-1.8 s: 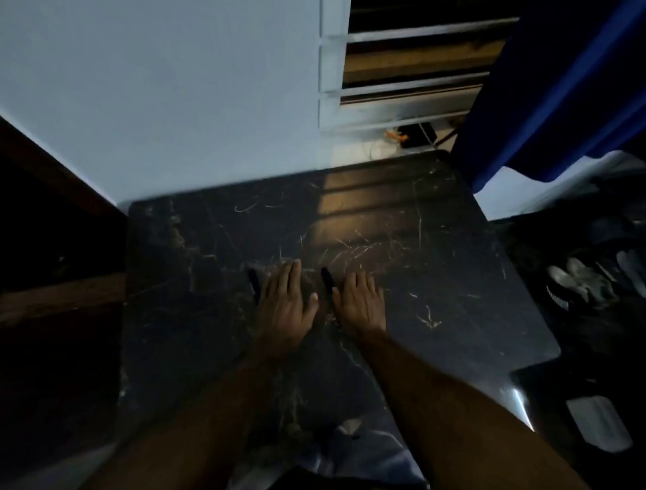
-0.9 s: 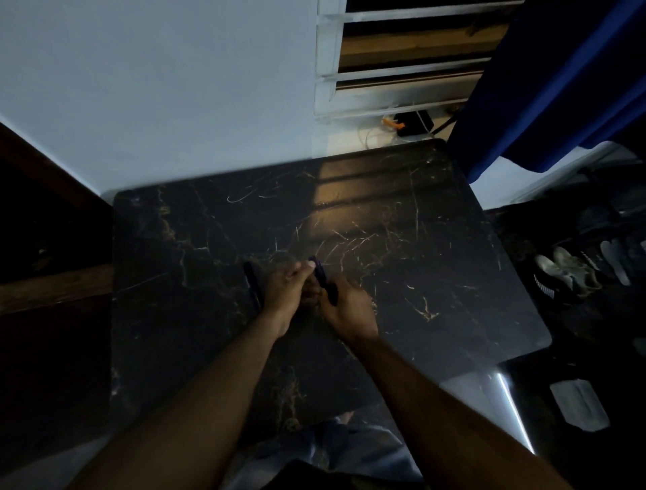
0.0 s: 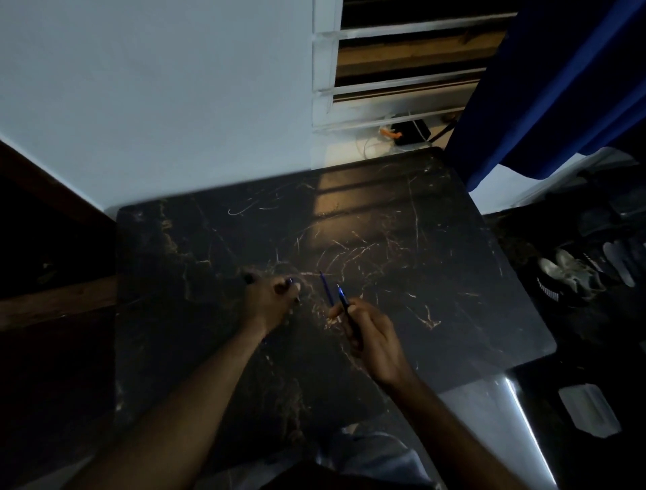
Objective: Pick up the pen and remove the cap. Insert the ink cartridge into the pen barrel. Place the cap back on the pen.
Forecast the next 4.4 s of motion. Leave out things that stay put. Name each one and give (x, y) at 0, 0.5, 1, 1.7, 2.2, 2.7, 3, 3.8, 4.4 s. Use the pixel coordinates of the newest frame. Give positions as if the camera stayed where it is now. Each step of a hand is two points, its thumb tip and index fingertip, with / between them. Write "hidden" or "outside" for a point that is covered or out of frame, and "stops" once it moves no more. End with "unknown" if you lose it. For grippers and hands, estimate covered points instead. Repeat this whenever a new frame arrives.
dark pen barrel: (351, 320) (363, 320) (387, 287) (372, 269) (362, 251) (365, 251) (371, 253) (364, 282) (373, 309)
dark blue pen cap: (288, 284) (305, 303) (308, 303) stops
blue pen tip section: (342, 295) (352, 287) (374, 248) (359, 235) (353, 221) (361, 222) (366, 224) (326, 222) (320, 318)
blue ink cartridge: hidden hidden hidden hidden hidden hidden hidden (363, 255) (374, 281)
left hand: (295, 283)/(294, 296) (305, 274)/(309, 285) (370, 256)/(383, 258) (354, 239)/(368, 237) (352, 225)/(358, 225) (366, 228)/(363, 233) (368, 230)/(375, 223) (337, 221)/(330, 236) (329, 319)/(314, 331)
right hand: (355, 303)/(332, 316) (361, 304)/(336, 317) (380, 274)/(375, 291) (370, 264)/(358, 278) (361, 250)/(351, 255) (365, 253)/(354, 258) (368, 253)/(356, 254) (353, 277)/(348, 280) (360, 298)/(357, 308)

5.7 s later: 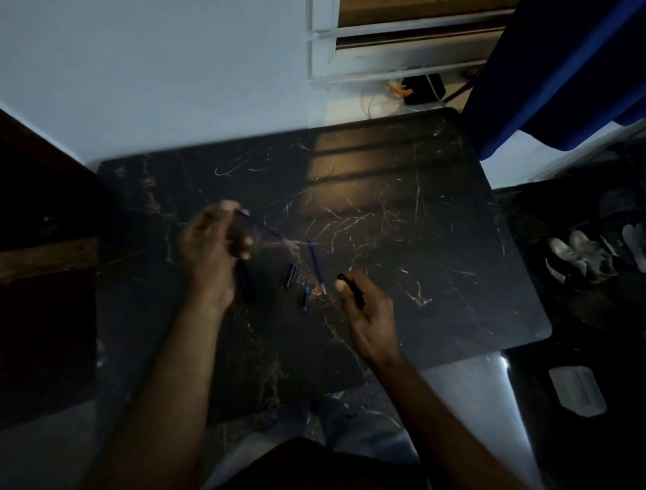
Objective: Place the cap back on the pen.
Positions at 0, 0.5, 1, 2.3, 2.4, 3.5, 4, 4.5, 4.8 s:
dark pen barrel: (354, 290) (361, 286) (369, 286) (392, 265) (389, 262) (372, 251) (362, 265) (364, 266) (368, 272)
blue pen tip section: (306, 297) (306, 297) (306, 297) (306, 297) (306, 297) (306, 297) (303, 291) (301, 287) (305, 280)
blue ink cartridge: (264, 228) (290, 326) (295, 324) stops
blue ink cartridge: (316, 266) (316, 266) (320, 267) (363, 197) (356, 193) (358, 222) (339, 231) (341, 231) (347, 236)
left hand: (232, 206)/(236, 209) (295, 294)/(290, 299) (323, 253)/(310, 257) (359, 197)/(353, 201) (350, 189)/(347, 195) (353, 209)/(355, 211) (312, 294)/(298, 299) (307, 292)/(297, 287) (312, 278)/(308, 280)
right hand: (341, 277)/(336, 287) (348, 273)/(342, 284) (358, 274)/(350, 281) (378, 250)/(365, 250) (376, 250)/(364, 250) (359, 240)/(350, 238) (347, 254)/(339, 256) (349, 254)/(341, 258) (353, 260)/(345, 262)

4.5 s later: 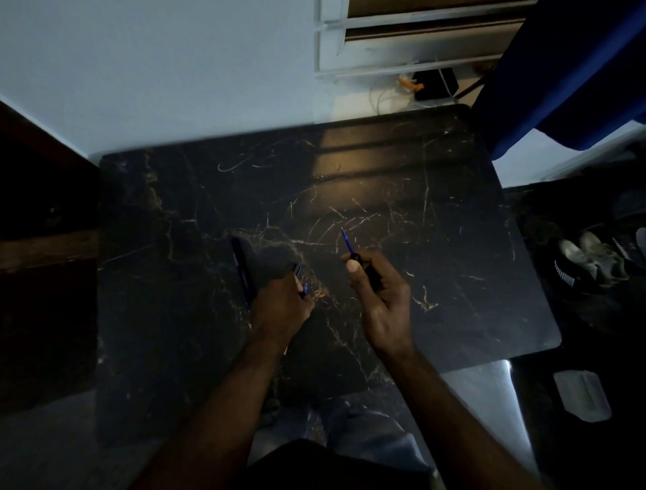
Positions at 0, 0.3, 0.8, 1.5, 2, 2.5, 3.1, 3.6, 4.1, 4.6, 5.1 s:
dark pen barrel: (369, 273) (373, 279) (374, 264) (374, 264) (367, 257) (353, 255) (349, 256) (348, 265) (346, 269) (341, 265) (338, 266)
blue pen tip section: (304, 289) (309, 284) (319, 185) (338, 200) (329, 214) (318, 218) (322, 211) (322, 215) (326, 215) (323, 217) (311, 219)
left hand: (310, 294)/(300, 289) (315, 280)/(311, 282) (324, 193)/(320, 177) (345, 211)/(339, 194) (344, 219)/(336, 211) (330, 225)/(325, 223) (326, 221)/(330, 208) (327, 224)/(332, 212) (330, 225)/(335, 214) (328, 230)/(335, 216) (318, 229)/(323, 216)
right hand: (354, 260)/(346, 264) (359, 266)/(350, 268) (362, 252)/(349, 253) (359, 250)/(349, 249) (349, 249)/(360, 239) (337, 249)/(342, 248) (343, 253)/(338, 265) (350, 246)/(331, 268) (347, 246)/(322, 269) (343, 241)/(324, 261) (338, 240)/(314, 259)

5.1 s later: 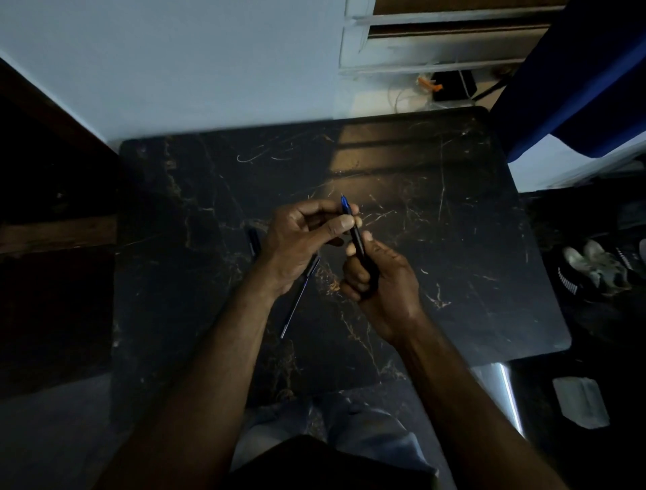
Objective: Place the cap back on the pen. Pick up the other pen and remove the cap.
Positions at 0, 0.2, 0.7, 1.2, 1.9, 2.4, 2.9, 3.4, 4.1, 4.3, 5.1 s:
dark pen barrel: (364, 258) (362, 261) (360, 267) (362, 262) (381, 234) (388, 210) (398, 204) (360, 193) (349, 274) (353, 269) (348, 265)
dark blue pen cap: (314, 264) (314, 264) (314, 264) (309, 252) (347, 157) (371, 144) (394, 149) (354, 160) (348, 253) (352, 247) (342, 241)
blue pen tip section: (346, 208) (347, 209) (346, 209) (354, 223) (373, 206) (379, 180) hidden hidden hidden hidden hidden
blue ink cartridge: (294, 307) (294, 307) (294, 307) (294, 307) hidden hidden hidden hidden hidden (331, 293) (338, 262)
dark pen barrel: (255, 245) (255, 245) (255, 245) (255, 245) (255, 245) (255, 245) (255, 245) (255, 245) (255, 245) (255, 245) (230, 251)
left hand: (347, 220)/(352, 208) (349, 222)/(352, 211) (345, 221)/(351, 210) (323, 258)/(315, 252) (347, 143)/(346, 127) (364, 124)/(368, 106) (391, 160)/(391, 138) (338, 175)/(340, 143) (308, 287)/(302, 286) (335, 258)/(331, 255) (264, 229)/(247, 243)
right hand: (366, 232)/(341, 250) (354, 237)/(346, 247) (353, 234)/(337, 251) (360, 244)/(345, 264) (382, 234)/(365, 245) (394, 214)/(374, 224) (398, 204)/(382, 213) (366, 201)/(349, 209) (348, 270)/(353, 273) (352, 263)/(358, 257) (255, 254)/(263, 248)

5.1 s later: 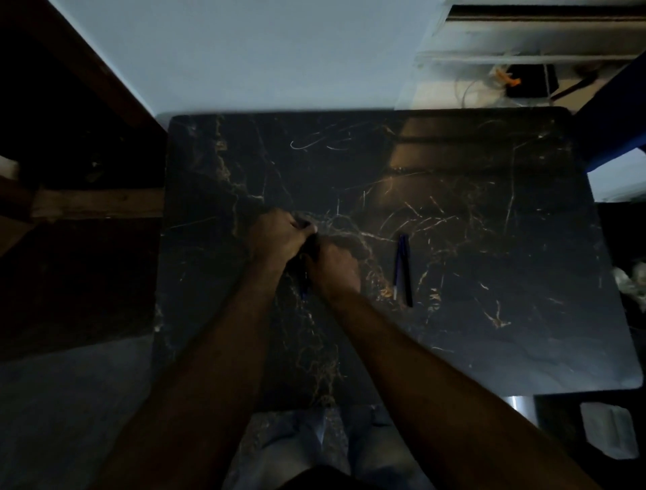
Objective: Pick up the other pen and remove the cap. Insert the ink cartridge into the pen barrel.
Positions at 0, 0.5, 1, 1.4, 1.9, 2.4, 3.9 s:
dark pen barrel: (308, 255) (331, 241) hidden hidden hidden hidden hidden
dark blue pen cap: (304, 226) (326, 219) (388, 187) (323, 244) (317, 268) stops
blue pen tip section: hidden hidden hidden (409, 216) (411, 231) (398, 194) (443, 193)
left hand: (316, 223)/(296, 236) (340, 222)/(327, 228) (392, 198)/(384, 205) (331, 237)/(323, 252) (333, 235)/(326, 238) (392, 191)/(409, 206) (441, 194)/(461, 197)
right hand: (306, 249)/(312, 243) (331, 245)/(334, 239) (390, 214)/(372, 217) (407, 248)/(350, 265) (404, 267)/(365, 291) (404, 237)/(374, 263) (445, 231)/(421, 238)

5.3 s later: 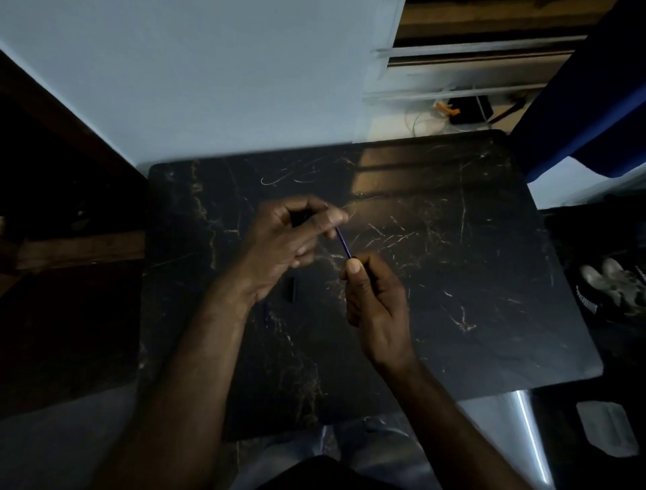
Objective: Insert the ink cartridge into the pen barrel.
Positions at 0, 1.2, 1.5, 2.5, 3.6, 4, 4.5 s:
dark pen barrel: (356, 268) (366, 285) (361, 286) (409, 233) (386, 250) (376, 241) (370, 247)
blue pen tip section: (328, 213) hidden hidden (248, 175) (334, 200) (321, 186) (308, 171)
blue ink cartridge: (343, 242) (282, 287) (282, 287) (282, 287) (282, 287) (282, 287) hidden
blue ink cartridge: (268, 315) (268, 315) (272, 290) (300, 227) (353, 213) (353, 231) (348, 221)
left hand: (333, 216)/(339, 220) (265, 269)/(257, 277) (276, 298)/(268, 301) (318, 171)/(316, 169) (389, 229)/(362, 230) (337, 178)/(364, 196) (307, 182)/(331, 149)
right hand: (354, 260)/(344, 280) (357, 278)/(347, 299) (348, 276)/(338, 296) (413, 233)/(391, 238) (383, 246)/(359, 246) (380, 241)/(353, 259) (374, 246)/(352, 261)

